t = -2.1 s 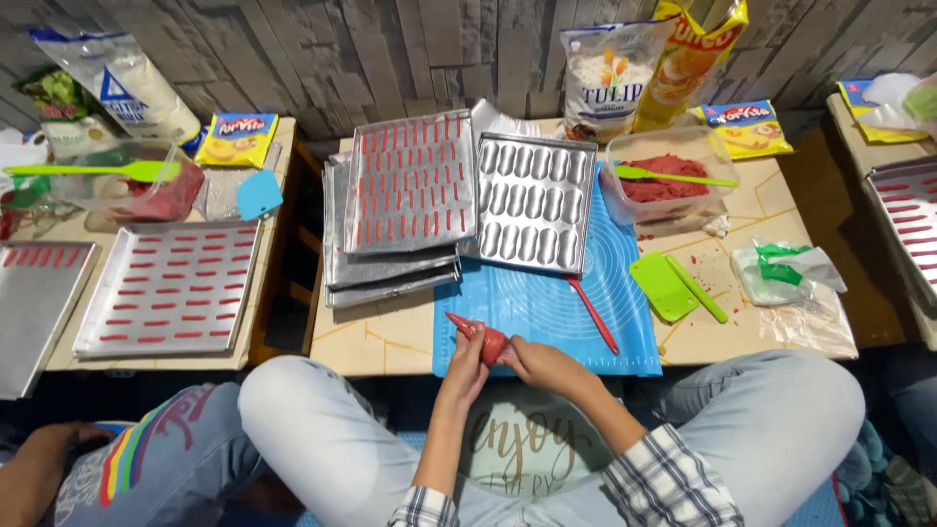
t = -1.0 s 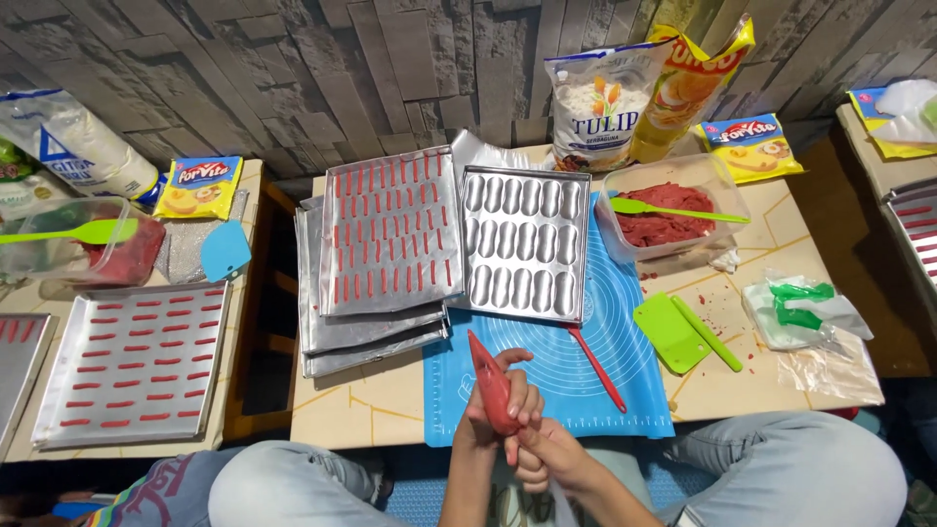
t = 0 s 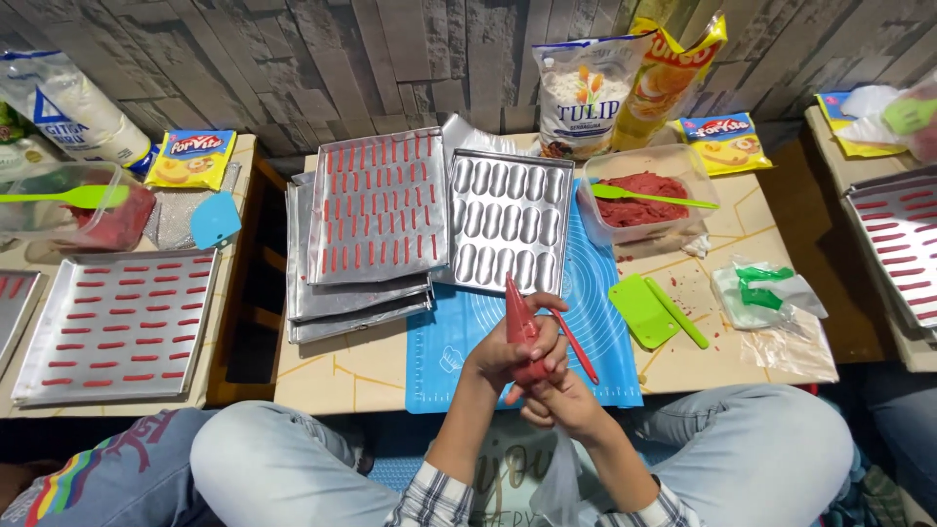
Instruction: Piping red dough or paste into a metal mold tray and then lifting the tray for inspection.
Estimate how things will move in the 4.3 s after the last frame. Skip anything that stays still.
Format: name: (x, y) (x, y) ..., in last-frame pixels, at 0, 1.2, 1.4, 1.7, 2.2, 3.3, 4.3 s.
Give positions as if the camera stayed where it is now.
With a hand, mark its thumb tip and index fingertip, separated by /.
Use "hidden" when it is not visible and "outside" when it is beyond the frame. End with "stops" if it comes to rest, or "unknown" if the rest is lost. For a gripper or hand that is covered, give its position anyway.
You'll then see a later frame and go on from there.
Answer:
piping bag of red dough: (523, 334) (589, 343) (585, 345) (582, 349) (582, 355) (503, 363) (478, 332)
metal mold tray with oval cavities: (508, 222) (508, 222) (514, 231) (513, 250) (528, 311) (522, 348) (527, 341)
left hand: (525, 354)/(564, 305) (503, 318)/(498, 300) (501, 310)/(499, 295) (525, 324)/(525, 317) (561, 389)/(557, 384) (487, 428)/(490, 399) (464, 393)/(466, 386)
right hand: (539, 383)/(515, 397) (552, 377)/(564, 337) (551, 380)/(562, 341) (551, 393)/(561, 343) (557, 403)/(558, 344) (488, 396)/(499, 354) (470, 346)/(487, 322)

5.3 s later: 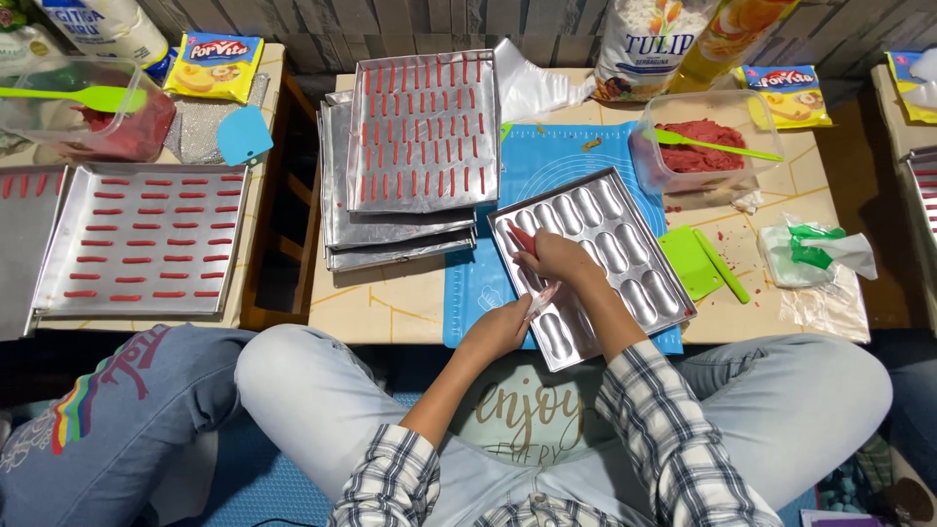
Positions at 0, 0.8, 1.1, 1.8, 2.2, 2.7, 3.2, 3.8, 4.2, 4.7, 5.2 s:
right hand: (519, 253)/(537, 249) (511, 243)/(534, 249) (511, 245)/(530, 250) (507, 236)/(527, 247) (508, 237)/(528, 246) (511, 241)/(528, 248) (513, 243)/(529, 250) (514, 245)/(531, 252) (516, 248)/(532, 257) (516, 253)/(533, 262) (520, 256)/(535, 267)

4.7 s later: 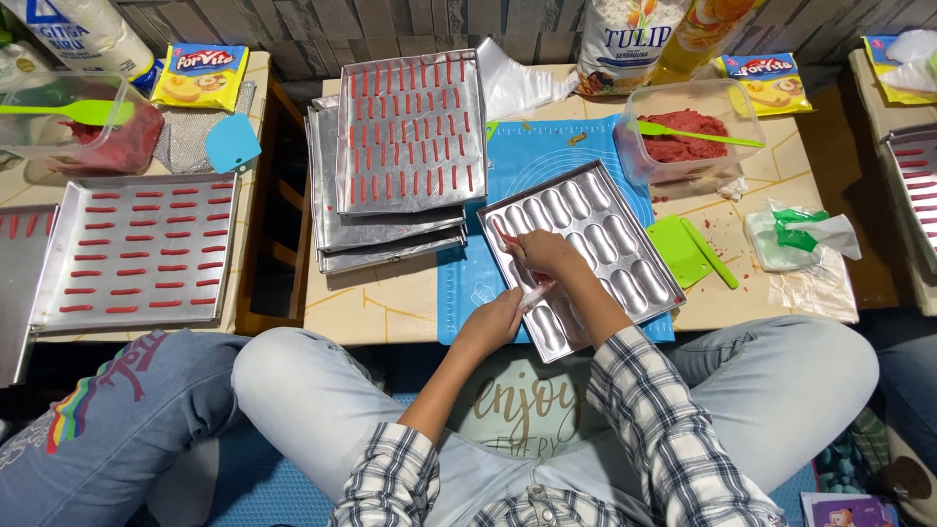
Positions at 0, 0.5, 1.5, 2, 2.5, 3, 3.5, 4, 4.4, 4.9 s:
piping bag of red dough: (529, 262) (531, 266) (535, 269) (547, 263) (538, 243) (534, 242) (535, 242) (535, 242) stops
right hand: (507, 246)/(524, 254) (510, 249)/(526, 259) (514, 254)/(531, 261) (527, 245)/(542, 252) (520, 219)/(536, 229) (519, 218)/(533, 226) (517, 218)/(532, 226) (517, 221)/(532, 229) stops

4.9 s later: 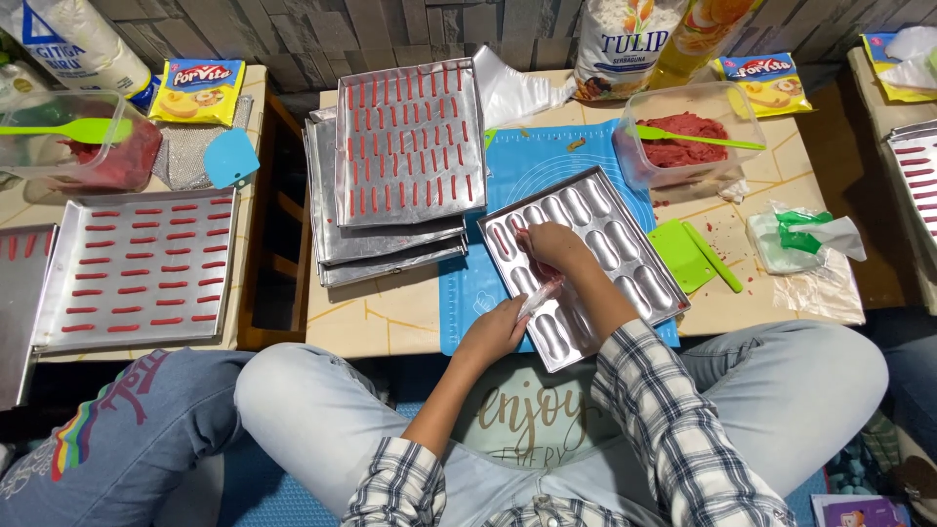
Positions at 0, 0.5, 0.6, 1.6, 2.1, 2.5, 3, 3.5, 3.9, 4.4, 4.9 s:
piping bag of red dough: (539, 261) (542, 264) (542, 264) (548, 272) (549, 273) (566, 270) (560, 236) (556, 240) (555, 242) stops
right hand: (521, 236)/(536, 243) (522, 239)/(537, 248) (522, 240)/(537, 249) (527, 249)/(538, 260) (530, 250)/(541, 261) (549, 236)/(559, 249) (539, 212)/(553, 221) (535, 214)/(551, 226) (536, 216)/(549, 228) stops

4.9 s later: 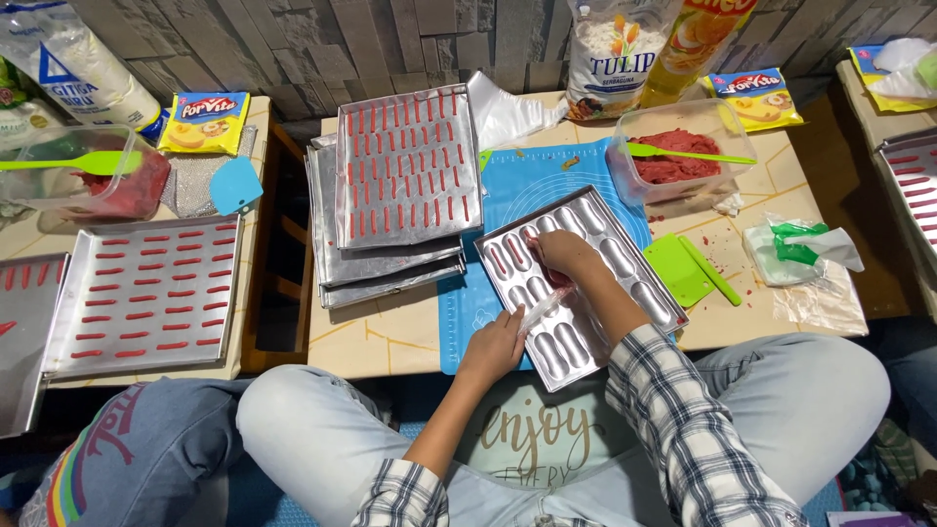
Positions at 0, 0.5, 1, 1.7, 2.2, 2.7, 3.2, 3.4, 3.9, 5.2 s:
piping bag of red dough: (552, 269) (555, 274) (557, 276) (563, 283) (563, 285) (588, 302) (663, 328) (692, 327) (626, 352) (555, 328)
metal mold tray with oval cavities: (580, 287) (580, 287) (580, 287) (580, 287) (580, 287) (580, 287) (575, 286) (575, 284) (560, 285) (573, 274)
left hand: (522, 333)/(520, 308) (520, 333)/(519, 309) (522, 332)/(519, 308) (523, 332)/(520, 309) (521, 333)/(520, 309) (522, 338)/(523, 314) (514, 361)/(521, 334) (520, 362)/(524, 340) (532, 344)/(531, 323) (568, 353)/(545, 373)
right hand: (534, 243)/(545, 252) (535, 246)/(548, 257) (536, 248)/(548, 258) (539, 255)/(551, 267) (543, 259)/(552, 270) (574, 274)/(585, 290) (716, 289)/(685, 317) (750, 279)/(720, 310) (645, 297)/(627, 327) (530, 322)/(539, 313)

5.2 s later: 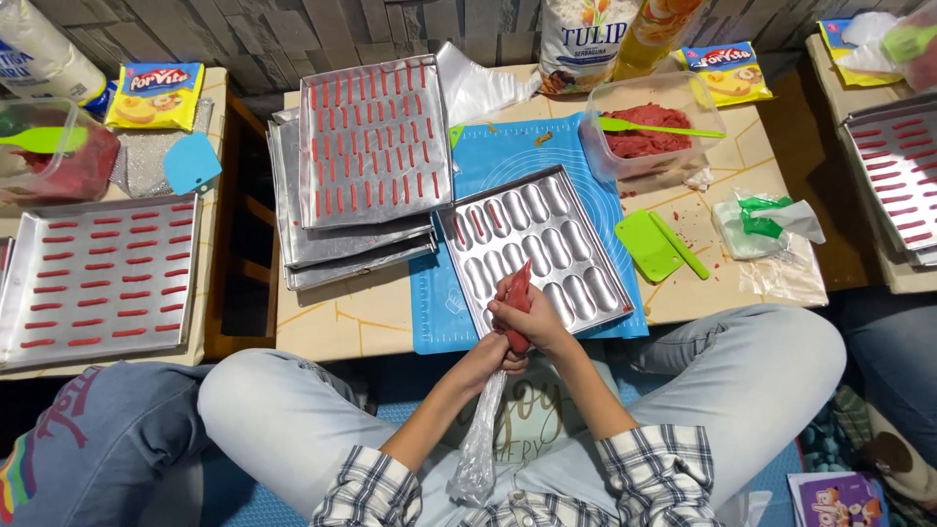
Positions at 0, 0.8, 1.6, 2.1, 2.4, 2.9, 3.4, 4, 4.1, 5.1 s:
piping bag of red dough: (515, 307) (517, 311) (556, 250) (538, 226) (537, 228) (535, 229) (534, 231) (534, 234) (535, 235) (540, 244)
left hand: (528, 332)/(505, 353) (526, 328)/(503, 351) (483, 326)/(487, 310) (485, 310)/(484, 301) (485, 303)/(483, 294) (484, 300)/(482, 291) (484, 302)/(483, 295) stops
right hand: (489, 302)/(499, 294) (502, 287)/(493, 302) (537, 237)/(549, 240) (515, 201)/(535, 215) (513, 207)/(535, 212) (515, 205)/(537, 211) (513, 204)/(535, 212) (514, 205)/(534, 214) (516, 205)/(535, 214) (522, 212)/(536, 223)

